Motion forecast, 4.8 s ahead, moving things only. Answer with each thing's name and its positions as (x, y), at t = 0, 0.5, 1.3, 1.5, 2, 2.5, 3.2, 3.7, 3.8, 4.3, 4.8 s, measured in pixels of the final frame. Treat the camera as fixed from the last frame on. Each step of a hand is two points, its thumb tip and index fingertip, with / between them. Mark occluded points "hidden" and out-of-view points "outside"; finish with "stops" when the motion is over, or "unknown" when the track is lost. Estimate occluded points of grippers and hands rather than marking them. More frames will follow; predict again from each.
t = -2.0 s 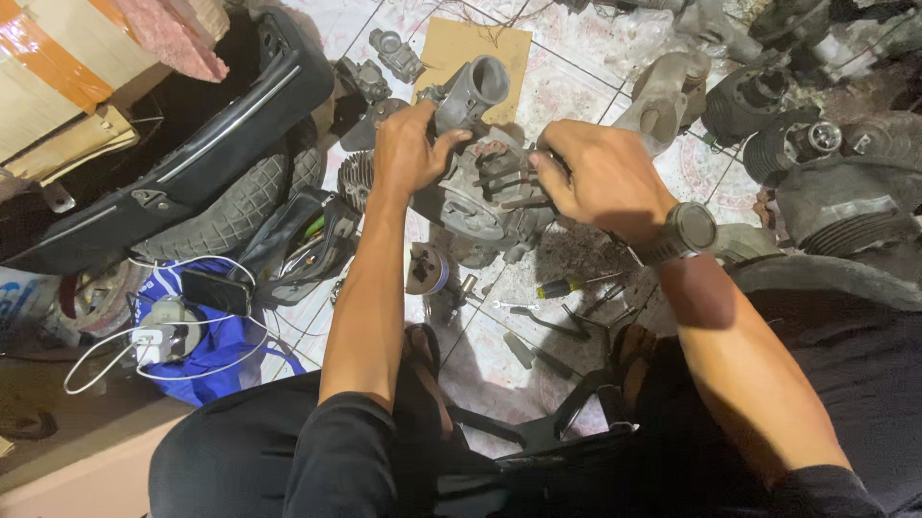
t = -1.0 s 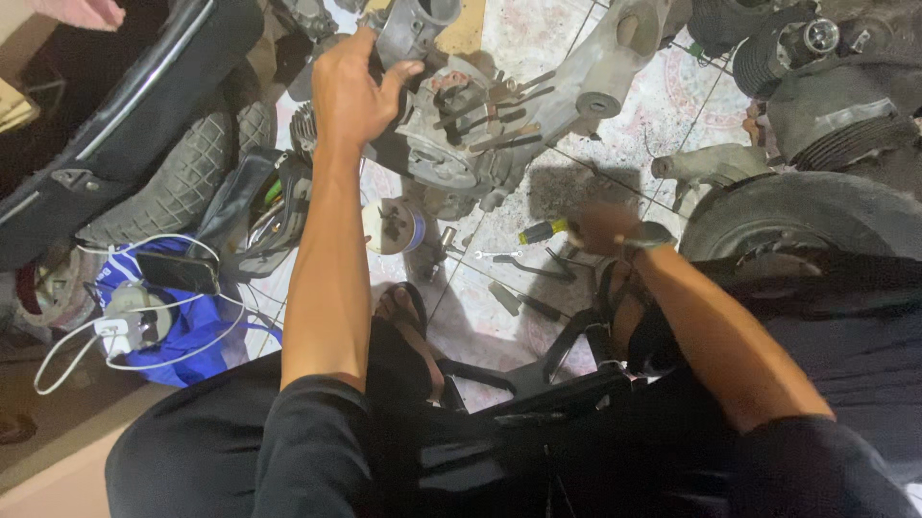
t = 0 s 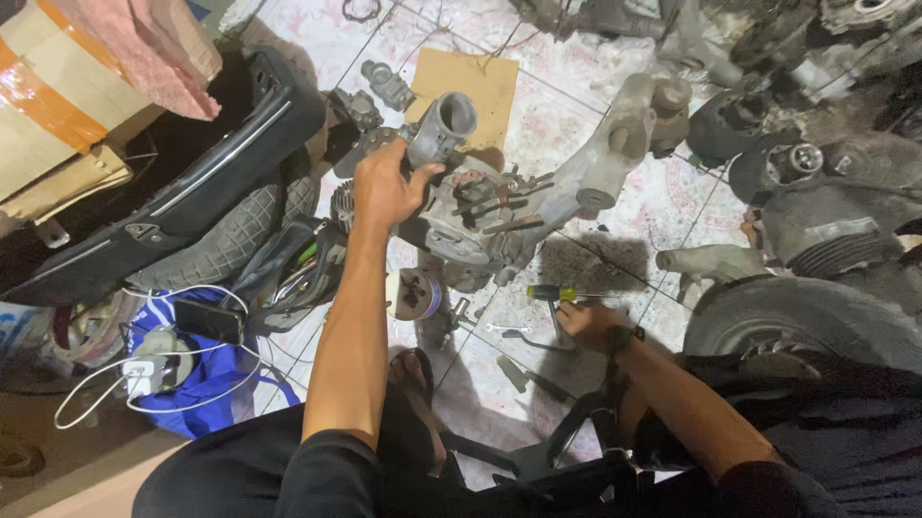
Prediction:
grey metal engine casing with studs: (487, 209) (490, 217) (483, 214) (480, 213) (480, 214) (482, 216) (476, 215) stops
T-handle socket wrench: hidden (570, 291) (574, 183) (559, 182) (554, 173) (565, 168) (557, 181) (542, 173) (538, 170) (537, 175) (532, 175)
right hand: (563, 318)/(565, 318) (556, 315)/(555, 307) (601, 163)/(599, 153) (578, 160)/(581, 145) (566, 153)/(626, 62) (617, 148)/(588, 111) (580, 173)/(593, 89) (634, 156)/(559, 108) (598, 180)/(565, 111) (561, 141)/(573, 105) (547, 180)/(598, 156)

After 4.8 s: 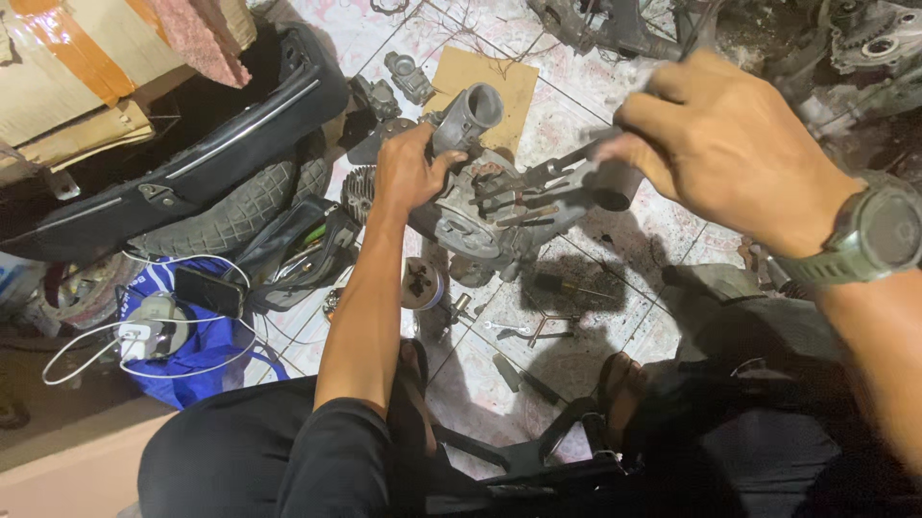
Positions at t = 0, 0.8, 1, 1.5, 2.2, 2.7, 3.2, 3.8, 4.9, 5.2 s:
T-handle socket wrench: (582, 152) (579, 156) (586, 161) (590, 164) (580, 150) (588, 161) (586, 165) (579, 161) (580, 166) (581, 174)
right hand: (598, 157)/(648, 139) (606, 157)/(662, 132) (610, 136)/(608, 56) (622, 185)/(641, 124) (643, 169)/(601, 86) (605, 134)/(621, 91) (616, 171)/(661, 139) (659, 169)/(589, 97) (669, 143)/(592, 104) (613, 180)/(642, 149)

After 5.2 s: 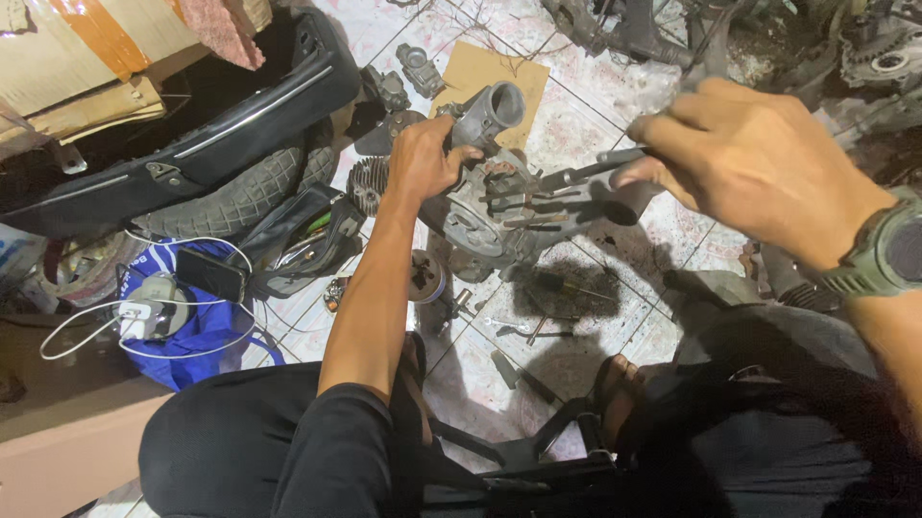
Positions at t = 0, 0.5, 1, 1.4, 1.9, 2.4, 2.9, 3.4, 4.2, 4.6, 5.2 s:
right hand: (630, 174)/(660, 144) (708, 161)/(607, 92) (609, 165)/(679, 145) (690, 150)/(622, 103) (611, 161)/(660, 95) (666, 174)/(648, 84) (627, 124)/(670, 154) (669, 159)/(671, 70) (630, 115)/(644, 76) (633, 104)/(645, 105) (635, 120)/(658, 100)

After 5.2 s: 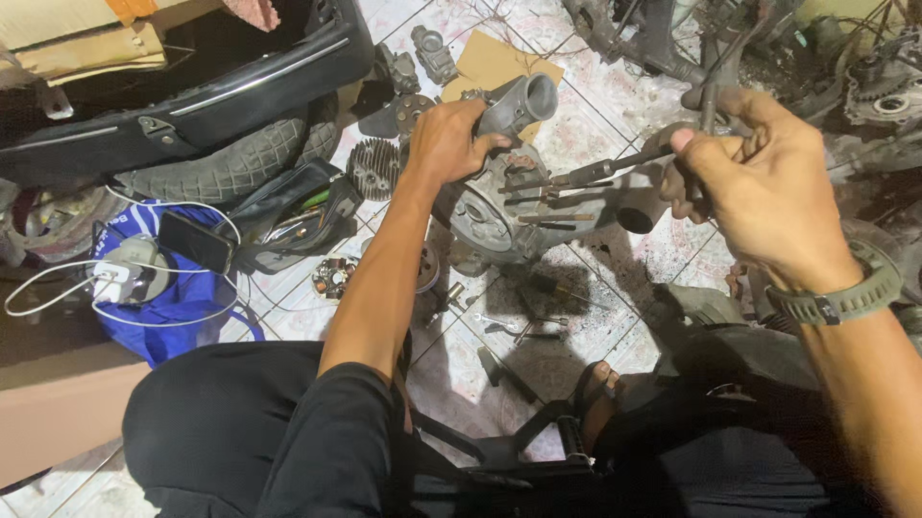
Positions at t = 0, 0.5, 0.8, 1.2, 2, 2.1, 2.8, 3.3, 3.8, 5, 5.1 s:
grey metal engine casing with studs: (519, 199) (524, 194) (531, 193) (533, 190) (525, 187) (523, 189) (532, 184) (536, 185) (522, 184) (528, 189) (527, 191)
T-handle socket wrench: (637, 160) (637, 158) (634, 153) (627, 146) (634, 130) (643, 131) (668, 179) (671, 176) (604, 152) (618, 173) (615, 173)
left hand: (513, 139)/(472, 130) (516, 136)/(502, 89) (509, 132)/(511, 118) (542, 184)/(518, 155) (501, 169)/(518, 174) (502, 171)/(517, 176) (524, 155)/(519, 142) (517, 120)/(487, 106) (505, 125)/(472, 122) (522, 125)/(489, 120) (522, 125)/(491, 119)
right hand: (675, 131)/(698, 114) (707, 124)/(671, 135) (711, 113)/(707, 109) (686, 92)/(683, 95) (662, 92)/(636, 45) (685, 92)/(656, 38) (603, 222)/(628, 191) (617, 195)/(635, 198) (554, 171)/(561, 172) (568, 179)/(573, 179) (569, 186)/(573, 177)

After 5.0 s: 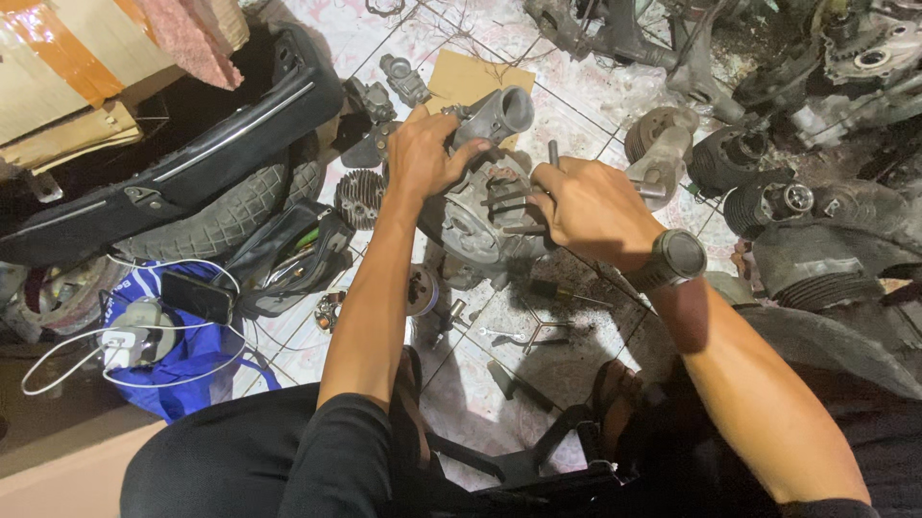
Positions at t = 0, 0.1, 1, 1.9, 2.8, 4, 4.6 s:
T-handle socket wrench: (583, 181) (580, 182) (570, 177) (561, 178) (565, 177) stops
right hand: (535, 194)/(541, 193) (537, 201)/(541, 190) (539, 211)/(553, 205) (548, 217)/(547, 201) (546, 202)/(547, 196) (538, 197)/(551, 200) (534, 205)/(551, 201)

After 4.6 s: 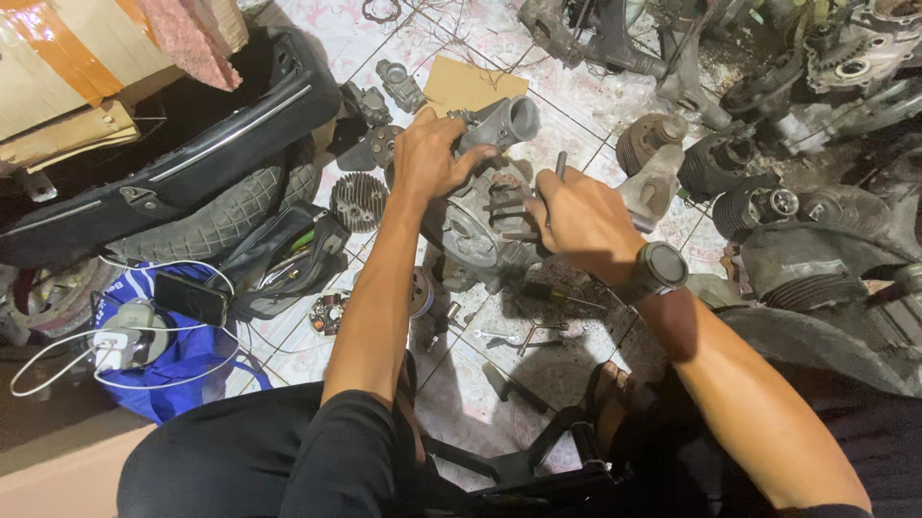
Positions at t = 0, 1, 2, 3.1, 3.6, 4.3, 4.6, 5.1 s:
T-handle socket wrench: (563, 180) (558, 178) (569, 181) (556, 191) (515, 337) (518, 318) (524, 317) (544, 320)
left hand: (493, 152)/(460, 146) (487, 149)/(455, 142) (489, 152)/(456, 146) (486, 152)/(453, 148) (478, 153)/(440, 154) (467, 157)/(436, 150) (470, 156)/(436, 149) (470, 150)/(430, 150)
right hand: (530, 205)/(547, 201) (532, 207)/(543, 195) (532, 200)/(551, 206) (537, 219)/(539, 209) (527, 373)/(539, 368) (512, 333)/(507, 323) (514, 331)/(503, 313) (614, 273)/(596, 190)

